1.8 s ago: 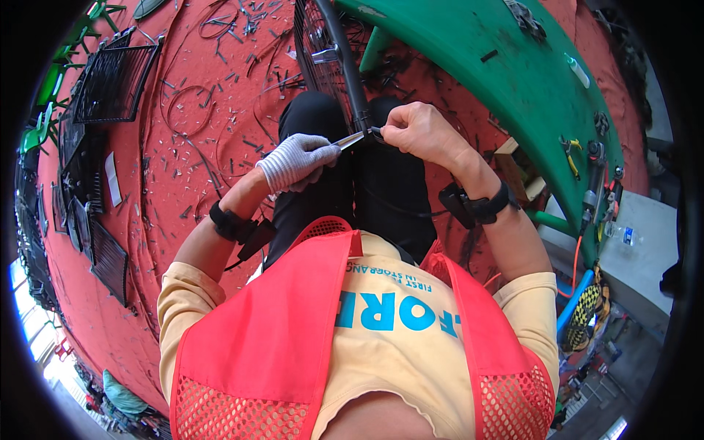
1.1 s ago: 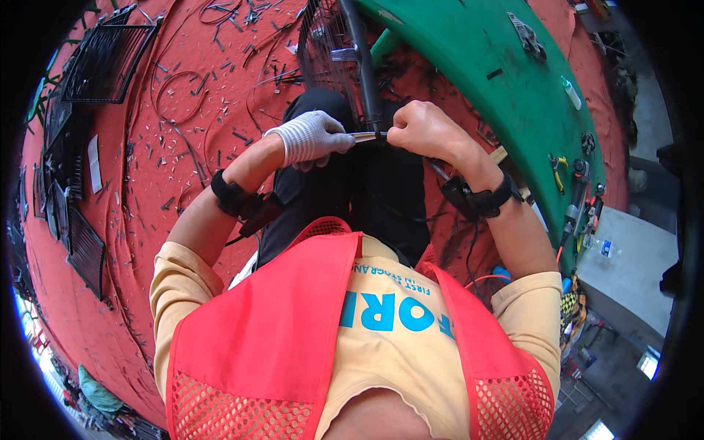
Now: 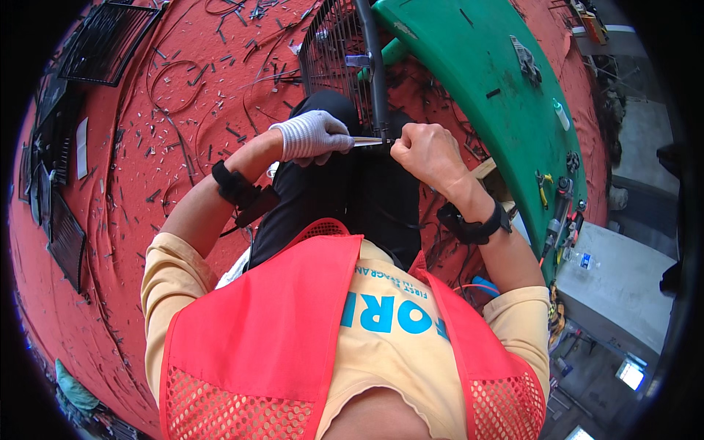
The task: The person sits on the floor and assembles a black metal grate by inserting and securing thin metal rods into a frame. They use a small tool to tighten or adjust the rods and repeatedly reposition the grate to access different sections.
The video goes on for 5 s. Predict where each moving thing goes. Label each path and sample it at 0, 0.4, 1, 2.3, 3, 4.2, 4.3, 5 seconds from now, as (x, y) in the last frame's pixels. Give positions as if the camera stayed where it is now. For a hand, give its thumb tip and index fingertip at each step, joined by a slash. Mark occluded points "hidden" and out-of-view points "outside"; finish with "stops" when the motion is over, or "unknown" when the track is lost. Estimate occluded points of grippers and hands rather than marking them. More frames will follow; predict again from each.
small metal scissors: (362, 141) (363, 142) (375, 142) (372, 111) stops
left hand: (352, 143)/(343, 153) (354, 144)/(346, 152) (370, 143)/(358, 152) (376, 136)/(375, 139) (377, 139)/(374, 144) (388, 142)/(379, 145) (385, 143)/(376, 146) (384, 143)/(372, 143)
right hand: (402, 142)/(408, 146) (399, 142)/(406, 146) (402, 142)/(409, 147) (402, 137)/(415, 142) (392, 138)/(397, 147) (389, 137)/(403, 142) (391, 134)/(404, 146) (385, 130)/(399, 144)

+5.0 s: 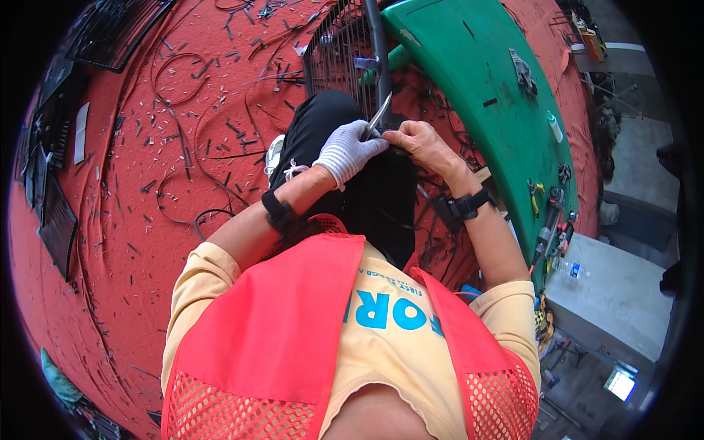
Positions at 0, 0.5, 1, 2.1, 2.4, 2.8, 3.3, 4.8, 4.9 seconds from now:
black slatted metal grate: (347, 52) (346, 55) (346, 55) (346, 55) (346, 55) (346, 55) (341, 66) (346, 82) (346, 82)
small metal scissors: (376, 118) (355, 112) (342, 104) (295, 114) (290, 129) (322, 103) (381, 129) (387, 145) (386, 146)
thin black plastic strip: (384, 134) (368, 130) (373, 135) (342, 135) (341, 146) (350, 144) (396, 137) (431, 133) (430, 133)
left hand: (384, 144)/(371, 144) (360, 136)/(352, 136) (351, 129)/(345, 132) (306, 129)/(302, 136) (299, 148)/(294, 152) (335, 137)/(330, 139) (383, 145)/(383, 140) (379, 150)/(379, 143) (378, 151)/(380, 145)
right hand: (385, 132)/(398, 147) (385, 133)/(379, 125) (401, 143)/(405, 139) (402, 157)/(395, 140) (414, 140)/(406, 129) (365, 150)/(356, 147) (408, 144)/(408, 155) (438, 139)/(438, 149) (437, 139)/(438, 149)

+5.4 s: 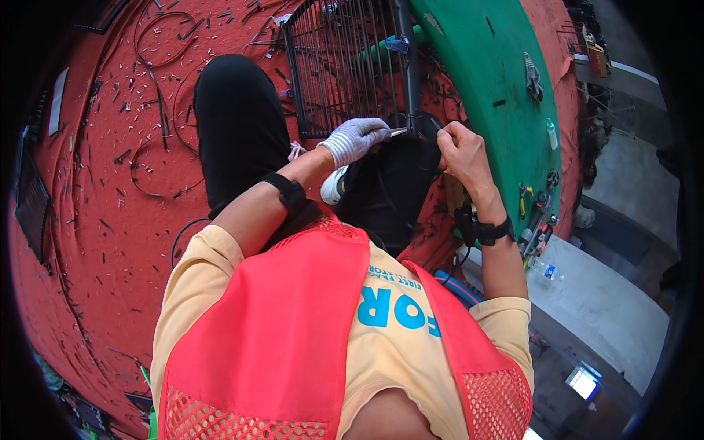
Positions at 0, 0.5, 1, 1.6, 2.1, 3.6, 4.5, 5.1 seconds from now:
small metal scissors: (394, 133) (402, 129) (412, 125) (410, 126) (412, 124) (419, 123) stops
thin black plastic strip: (436, 123) (425, 122) (424, 121) (417, 124) (422, 122) stops
left hand: (386, 133)/(388, 137) (395, 127)/(390, 126) (406, 124)/(400, 119) (403, 125)/(400, 119) (404, 124)/(400, 119) (410, 124)/(409, 117) stops
right hand: (441, 130)/(442, 140) (432, 123)/(438, 127) (433, 120)/(442, 124) (422, 123)/(430, 125) (430, 123)/(437, 126) (431, 123)/(438, 127) (428, 121)/(436, 125) (432, 119)/(441, 127)

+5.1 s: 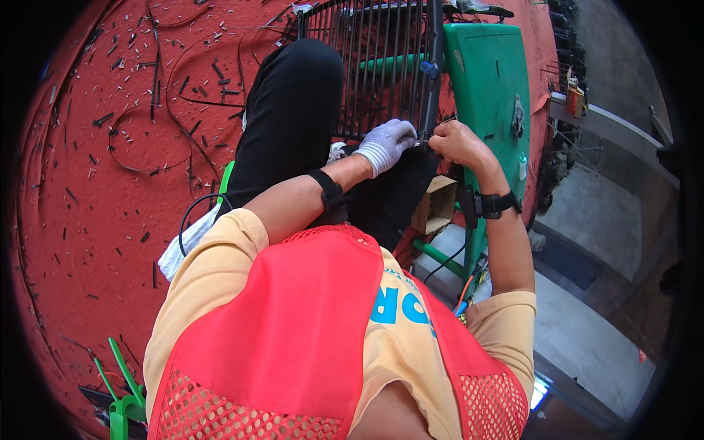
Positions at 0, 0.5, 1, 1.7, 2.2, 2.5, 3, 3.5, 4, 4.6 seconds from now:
small metal scissors: (417, 144) (404, 141) (342, 142) (402, 129) (388, 117) (383, 118) (370, 110) (361, 110) (363, 120) (397, 118)
thin black plastic strip: (426, 143) (423, 141) (415, 143) (424, 135) (406, 135) (402, 136) (394, 130) (392, 126) (385, 163) (419, 132)
left hand: (411, 142)/(410, 136) (400, 138)/(397, 133) (415, 168)/(410, 132) (405, 143)/(397, 137) (384, 129)/(386, 124) (381, 133)/(379, 128) (368, 123)/(366, 118) (359, 121)/(358, 115) (359, 136)/(358, 130) (408, 132)/(403, 121)
right hand: (435, 141)/(440, 150) (422, 143)/(435, 148) (417, 141)/(434, 154) (427, 124)/(428, 134) (423, 140)/(425, 137) (410, 148)/(427, 140) (416, 147)/(426, 148) (421, 141)/(429, 140) (422, 131)/(429, 127) (424, 141)/(429, 132)

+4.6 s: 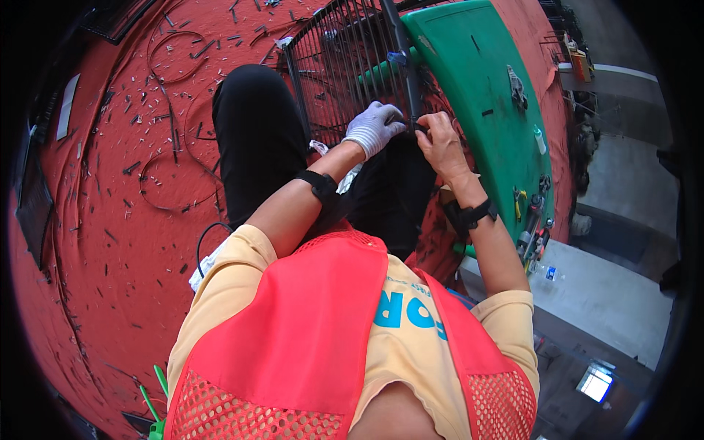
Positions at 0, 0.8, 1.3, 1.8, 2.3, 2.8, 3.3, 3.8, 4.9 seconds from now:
black slatted metal grate: (351, 68) (349, 70) (351, 66) (369, 49) (469, 68) (434, 100) (424, 99) (513, 156) (398, 91)
small metal scissors: (391, 118) (378, 131) (385, 135) (397, 142) (422, 158) hidden hidden hidden (365, 225)
thin black plastic strip: (414, 125) (397, 135) (382, 137) (391, 148) hidden hidden hidden hidden hidden
left hand: (403, 129)/(398, 119) (382, 143)/(380, 137) (373, 140)/(368, 133) (378, 153)/(379, 145) (440, 211)/(441, 202) (383, 190)/(376, 184) (393, 187)/(388, 182) (502, 171)/(497, 174) (388, 195)/(390, 183)
right hand: (420, 132)/(422, 122) (428, 132)/(426, 115) (397, 99)/(404, 99) (418, 120)/(424, 116) (497, 183)/(485, 176) (450, 172)/(437, 168) (461, 208)/(460, 199) (388, 242)/(404, 204) (359, 236)/(361, 233)

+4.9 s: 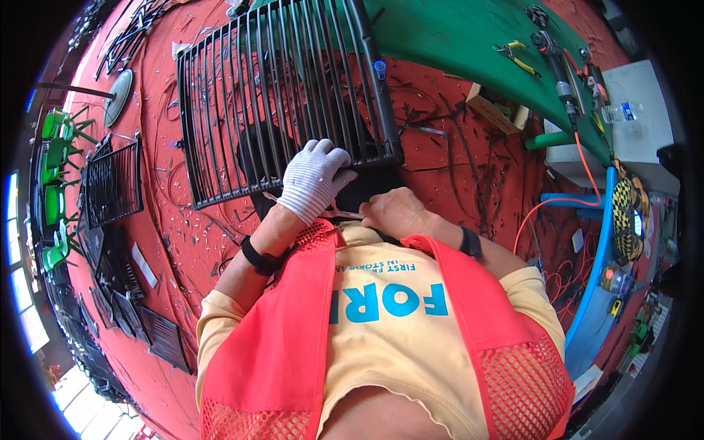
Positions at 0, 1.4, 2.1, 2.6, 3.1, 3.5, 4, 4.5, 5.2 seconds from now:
thin black plastic strip: hidden hidden (394, 115) (379, 123) (357, 118) (364, 96) (351, 124) (335, 106) (328, 138)
left hand: (350, 174)/(343, 163) (353, 156)/(354, 151) (350, 122)/(349, 108) (372, 123)/(379, 133) (335, 113)/(343, 113) (340, 119)/(348, 114) (341, 112)/(347, 122) (312, 124)/(320, 122) (323, 134)/(334, 144)
right hand: (368, 220)/(371, 215) (421, 170)/(421, 165) (395, 127)/(394, 140) (387, 125)/(392, 136) (371, 125)/(371, 116) (371, 113)/(377, 121) (357, 124)/(364, 120) (343, 118)/(349, 117) (337, 138)/(338, 136)

